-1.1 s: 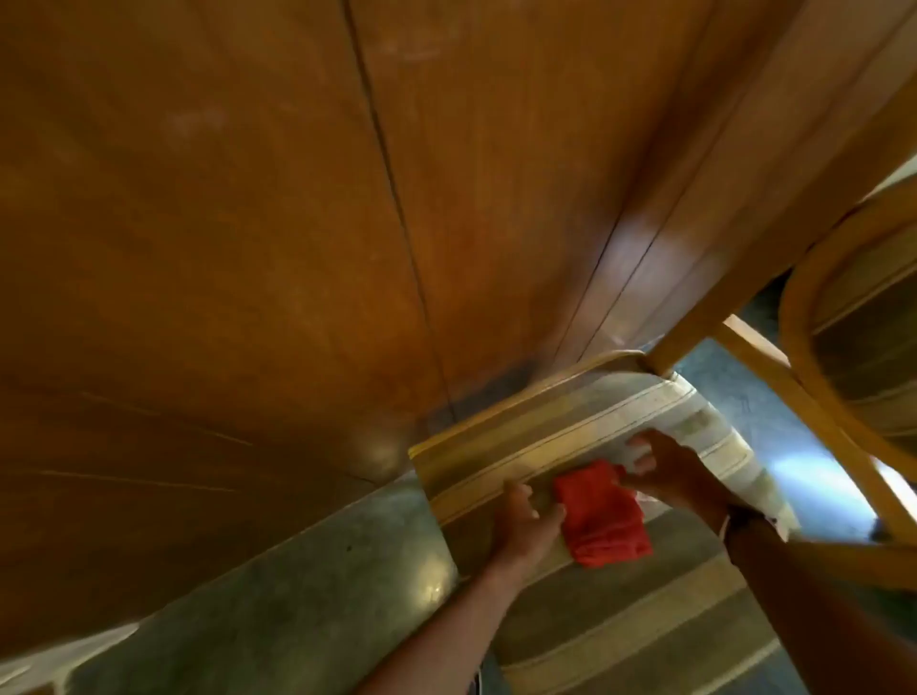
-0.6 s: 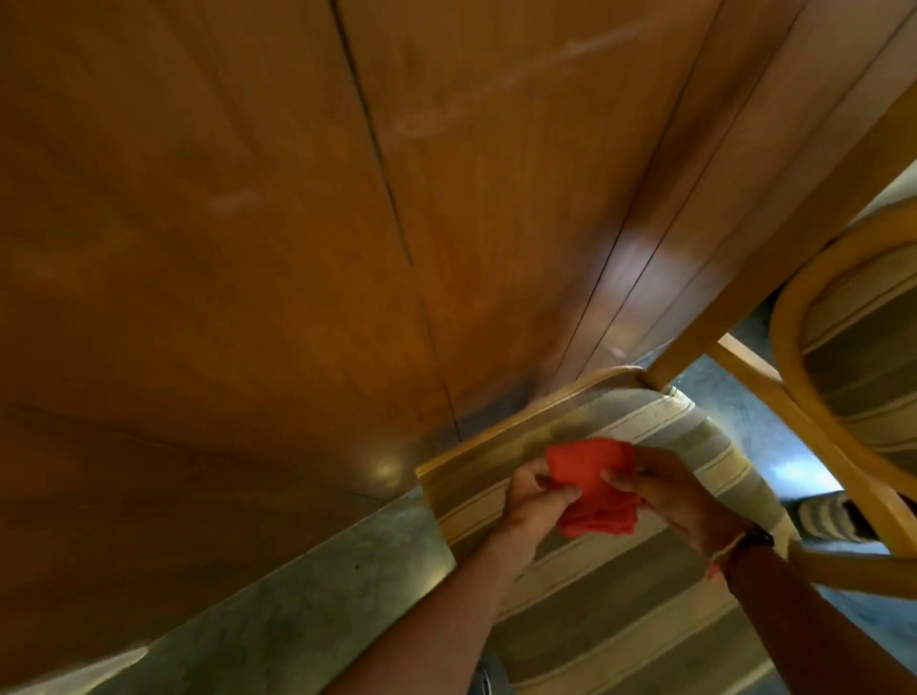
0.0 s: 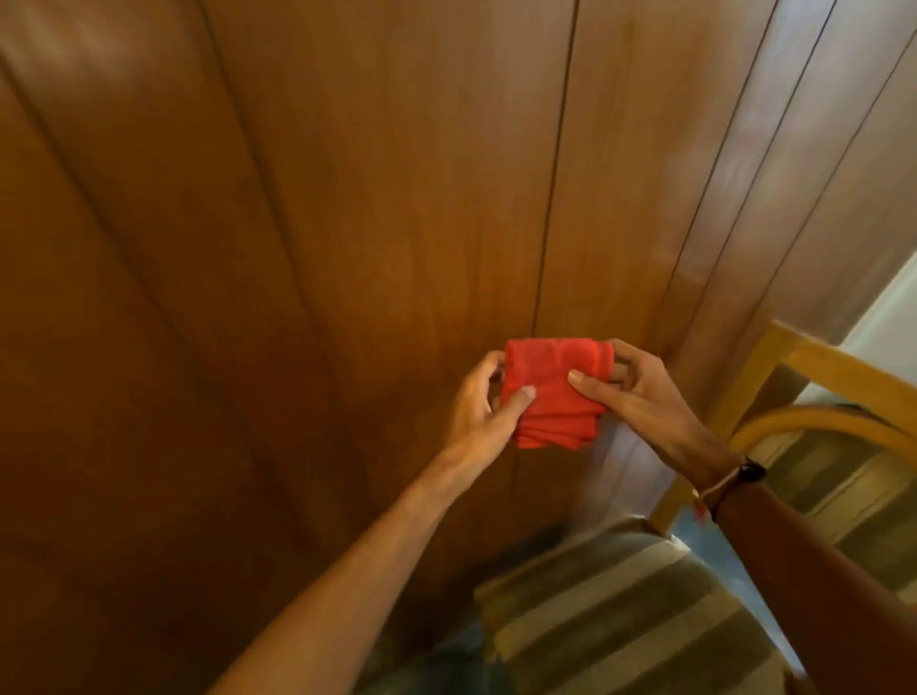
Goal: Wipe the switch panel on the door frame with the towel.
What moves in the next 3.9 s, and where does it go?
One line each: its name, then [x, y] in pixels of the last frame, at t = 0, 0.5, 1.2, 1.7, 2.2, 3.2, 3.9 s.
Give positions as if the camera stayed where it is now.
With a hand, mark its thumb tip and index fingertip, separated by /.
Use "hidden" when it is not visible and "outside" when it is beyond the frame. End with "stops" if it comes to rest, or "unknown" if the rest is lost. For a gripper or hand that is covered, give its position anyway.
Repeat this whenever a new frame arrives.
red folded towel: [556, 391] outside hidden hidden hidden hidden hidden
left hand: [533, 385]/[521, 361] outside unknown
right hand: [574, 386]/[575, 361] [52, 144]/outside unknown

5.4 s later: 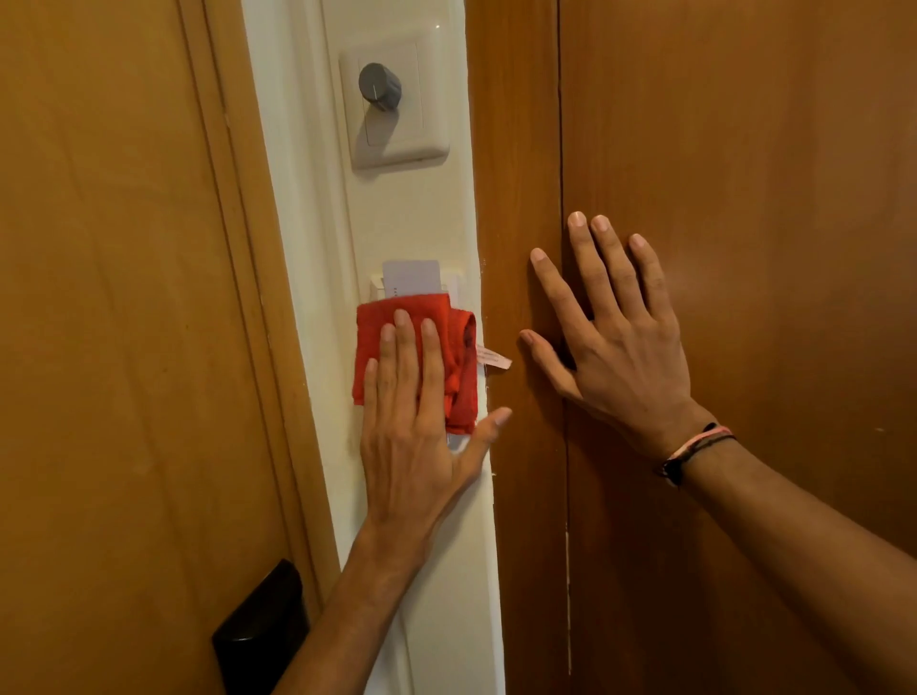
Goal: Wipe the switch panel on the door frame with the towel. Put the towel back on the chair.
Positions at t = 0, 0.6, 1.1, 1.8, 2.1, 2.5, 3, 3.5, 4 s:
red folded towel: [417, 361] [422, 370] [422, 364] [440, 385] [552, 394] outside outside outside outside
left hand: [503, 405]/[422, 332] [508, 419]/[428, 342] [494, 400]/[430, 330] [411, 383]/[386, 342] [509, 398]/[452, 346] outside outside outside outside
right hand: [529, 324]/[553, 240] [530, 323]/[554, 242] [531, 325]/[553, 240] [468, 366]/[484, 353] [602, 375]/[601, 360] outside outside outside outside

